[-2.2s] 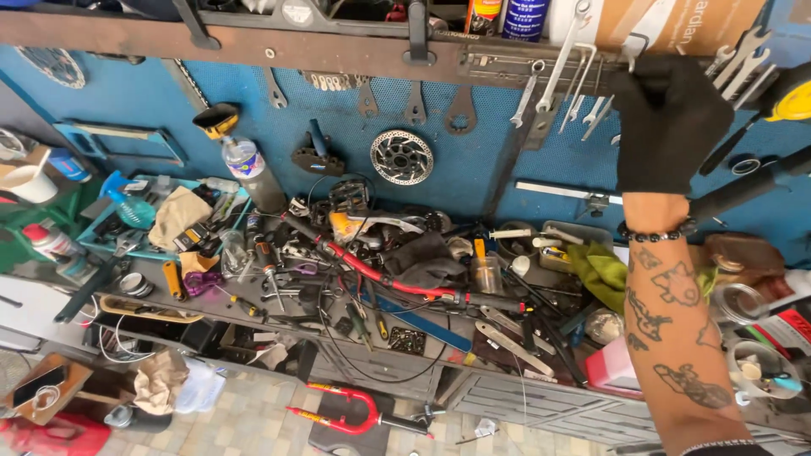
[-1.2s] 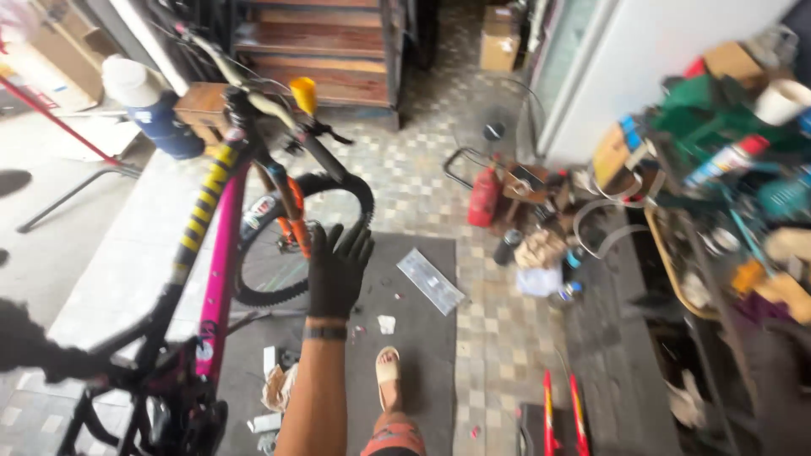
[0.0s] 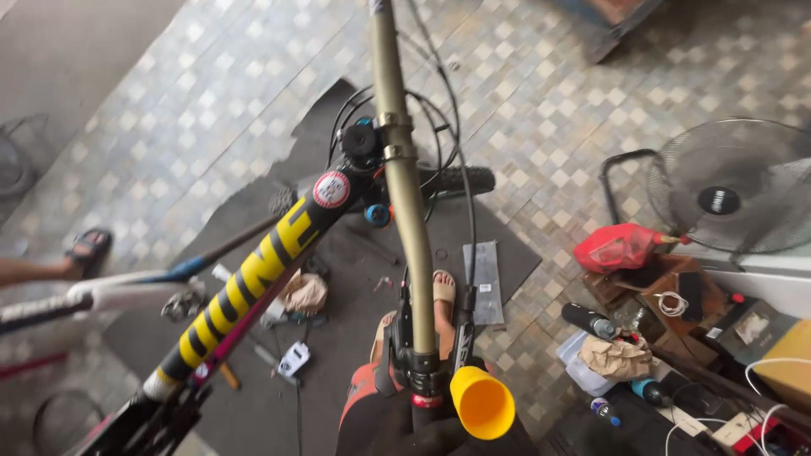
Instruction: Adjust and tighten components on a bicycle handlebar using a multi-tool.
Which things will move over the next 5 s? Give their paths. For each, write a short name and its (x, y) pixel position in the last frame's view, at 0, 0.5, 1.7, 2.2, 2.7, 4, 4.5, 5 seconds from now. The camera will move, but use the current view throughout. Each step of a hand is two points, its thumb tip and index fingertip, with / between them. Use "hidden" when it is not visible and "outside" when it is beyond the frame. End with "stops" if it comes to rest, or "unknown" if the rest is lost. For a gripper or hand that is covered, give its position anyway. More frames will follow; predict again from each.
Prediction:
yellow bleed funnel: (483, 403) (483, 403) (455, 427) (442, 396) (452, 401) hidden outside outside
bicycle with gold handlebar: (387, 143) (349, 166) (351, 178) (352, 176) (356, 177) hidden hidden hidden
left hand: (448, 429)/(455, 383) outside/(331, 415) outside/(463, 441) outside/(436, 417) outside/(416, 420) unknown
right hand: (616, 413)/(617, 411) (468, 389)/(465, 334) (432, 402)/(389, 372) (423, 391)/(382, 360) (433, 414)/(384, 366) unknown

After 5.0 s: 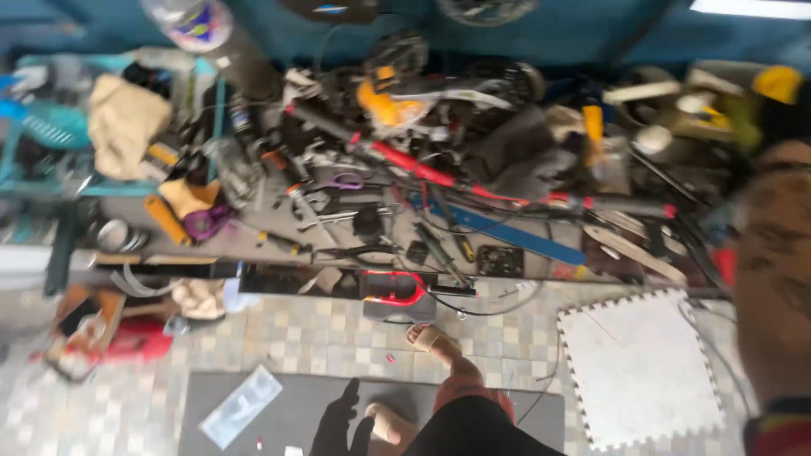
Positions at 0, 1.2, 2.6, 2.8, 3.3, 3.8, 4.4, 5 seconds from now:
orange folding multi-tool: (166, 219) (166, 219) (176, 283) (195, 322) outside outside outside outside
left hand: (370, 414)/(353, 379) (306, 268)/(295, 262) (182, 284)/(186, 269) (159, 320)/(201, 272) outside/(173, 410) outside outside outside
right hand: (700, 142)/(691, 136) (399, 312)/(387, 292) (362, 286)/(348, 284) (336, 306)/(327, 304) outside outside outside outside

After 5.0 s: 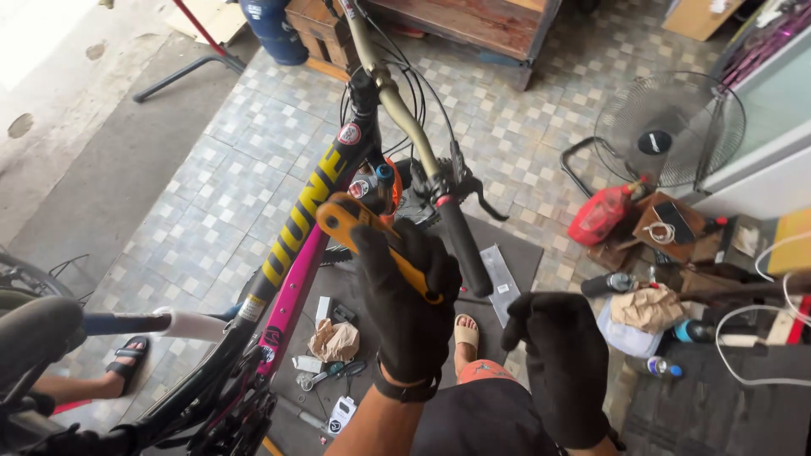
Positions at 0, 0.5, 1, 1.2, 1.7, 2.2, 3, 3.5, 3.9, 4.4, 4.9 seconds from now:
orange folding multi-tool: (378, 246) (367, 155) (385, 133) (410, 128) (483, 125) (504, 135) (541, 117) (518, 138) (520, 130) (538, 130) (541, 127)
bicycle with gold handlebar: (378, 86) (353, 75) (372, 72) (383, 61) (393, 81) (394, 79) (406, 66) (408, 76) (414, 72) stops
black brake lever: (471, 187) hidden hidden hidden hidden hidden (514, 193) (512, 208) (516, 209) (519, 215) (522, 215)
left hand: (361, 226)/(411, 250) (361, 155)/(410, 168) (386, 131)/(416, 119) (431, 132)/(428, 105) (519, 143)/(494, 101) (531, 163)/(511, 110) (526, 131)/(547, 98) (498, 125)/(528, 128) (515, 148)/(530, 123) (547, 161)/(546, 118) (556, 164)/(553, 103)
right hand: (543, 315)/(532, 309) (507, 244)/(503, 231) (515, 231)/(507, 217) (516, 225)/(499, 220) (484, 219)/(488, 200) (490, 218)/(497, 195) (564, 154)/(565, 117) (554, 127)/(520, 96) (542, 148)/(528, 101) (549, 138)/(533, 92) (535, 145)/(524, 100)

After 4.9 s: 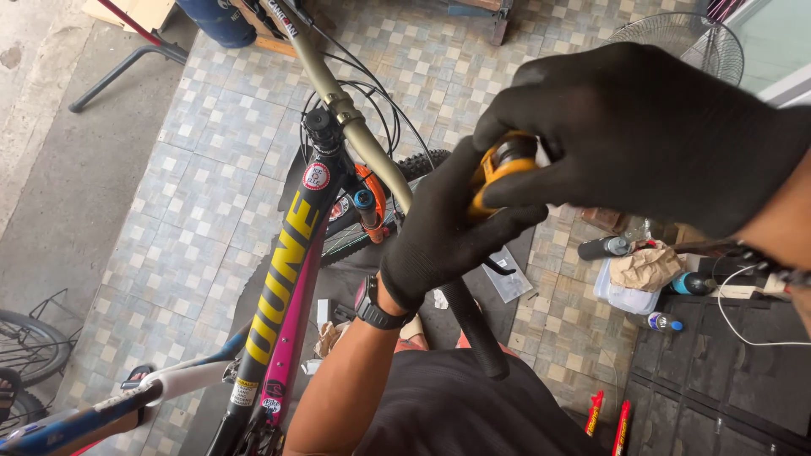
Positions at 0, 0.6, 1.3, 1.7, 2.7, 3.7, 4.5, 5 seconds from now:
orange folding multi-tool: (504, 171) (497, 182) (515, 164) (517, 167) (525, 168) (429, 129) (425, 177) (407, 204)
bicycle with gold handlebar: (337, 114) (351, 108) (344, 109) (345, 105) (344, 105) (308, 110) stops
black brake lever: (498, 266) (504, 263) (504, 264) (506, 264) (499, 264) (470, 260) stops
left hand: (528, 215)/(515, 138) (526, 218)/(513, 163) (525, 225)/(527, 187) (537, 215)/(537, 154) (569, 198)/(561, 156) (387, 101)/(463, 113) (377, 163)/(467, 114) (347, 183)/(421, 156)
right hand: (498, 206)/(478, 142) (497, 219)/(457, 159) (499, 182)/(490, 111) (528, 203)/(506, 140) (535, 204)/(502, 128) (526, 209)/(514, 217) (483, 219)/(485, 182) (478, 244)/(466, 217)

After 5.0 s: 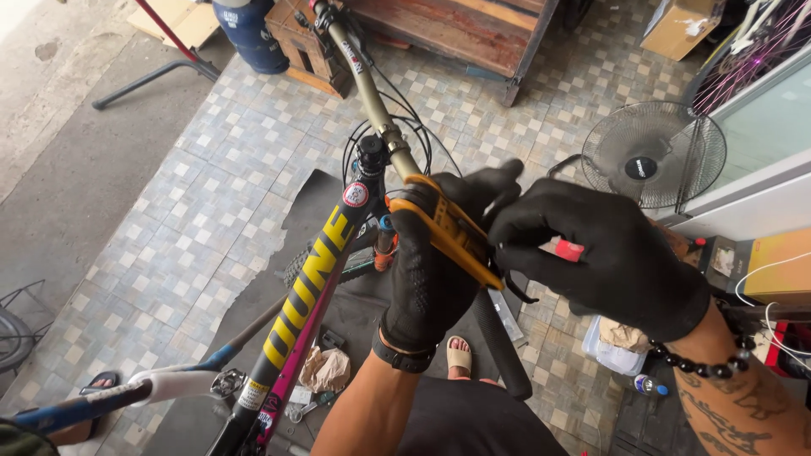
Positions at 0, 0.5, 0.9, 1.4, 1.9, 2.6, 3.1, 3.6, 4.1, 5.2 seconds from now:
orange folding multi-tool: (446, 234) (458, 331) (459, 386) (385, 337) (421, 334) (438, 342) (414, 325) (430, 317) (392, 338) (393, 303)
bicycle with gold handlebar: (388, 142) (388, 142) (388, 142) (388, 142) (383, 148) (381, 146) (374, 148) (379, 143) (369, 144) (374, 148)
black brake lever: (518, 291) (518, 291) (518, 291) (509, 256) (497, 246) (490, 243) (488, 246) (493, 242) (485, 247) (480, 254)
left hand: (397, 210)/(461, 193) (397, 322)/(464, 246) (456, 382)/(490, 372) (403, 340)/(395, 324) (447, 333)/(427, 337) (451, 356)/(440, 332) (421, 340)/(410, 310) (419, 338)/(416, 293) (407, 308)/(418, 337) (400, 328)/(392, 300)
right hand: (506, 276)/(497, 251) (514, 318)/(481, 293) (499, 440)/(473, 424) (490, 333)/(501, 265) (481, 278)/(489, 224) (476, 333)/(483, 316) (480, 311)/(494, 240) (481, 306)/(497, 240) (470, 321)/(497, 231) (474, 308)/(477, 272)

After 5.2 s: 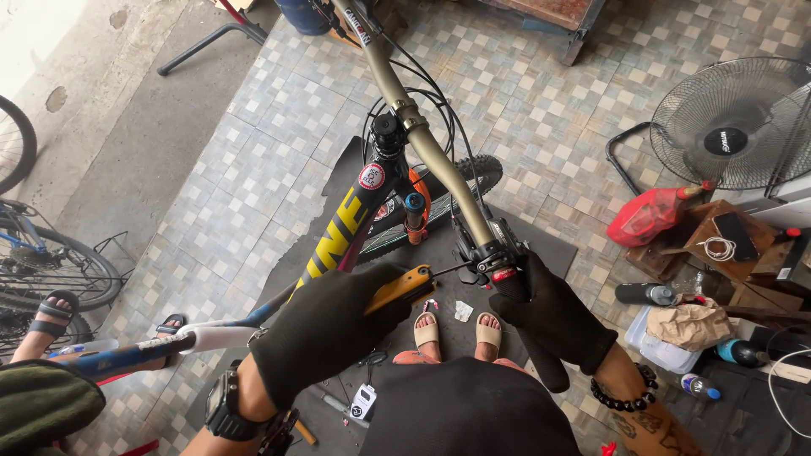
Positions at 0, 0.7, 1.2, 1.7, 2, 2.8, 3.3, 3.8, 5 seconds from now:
orange folding multi-tool: (400, 289) (419, 275) (425, 269) (455, 265) (444, 270) (425, 258) (430, 248) (432, 246) (395, 264)
bicycle with gold handlebar: (405, 122) (408, 117) (399, 113) (394, 105) (397, 105) (400, 104) (400, 105) (401, 103) (392, 99)
black brake lever: (509, 246) (508, 238) (502, 236) (494, 229) (488, 226) (487, 222) (487, 219) (488, 216) (481, 214)
left hand: (404, 315)/(401, 286) (414, 300)/(408, 281) (417, 296)/(410, 277) (422, 273)/(427, 273) (413, 278)/(415, 264) (422, 267)/(387, 264) (411, 267)/(404, 242) (400, 263)/(419, 229) (422, 250)/(409, 280)
right hand: (495, 303)/(507, 264) (492, 299)/(502, 262) (486, 297)/(500, 265) (476, 295)/(477, 244) (476, 290)/(480, 238) (470, 280)/(481, 239) (468, 276)/(482, 236) (471, 276)/(484, 233) (465, 279)/(486, 231)

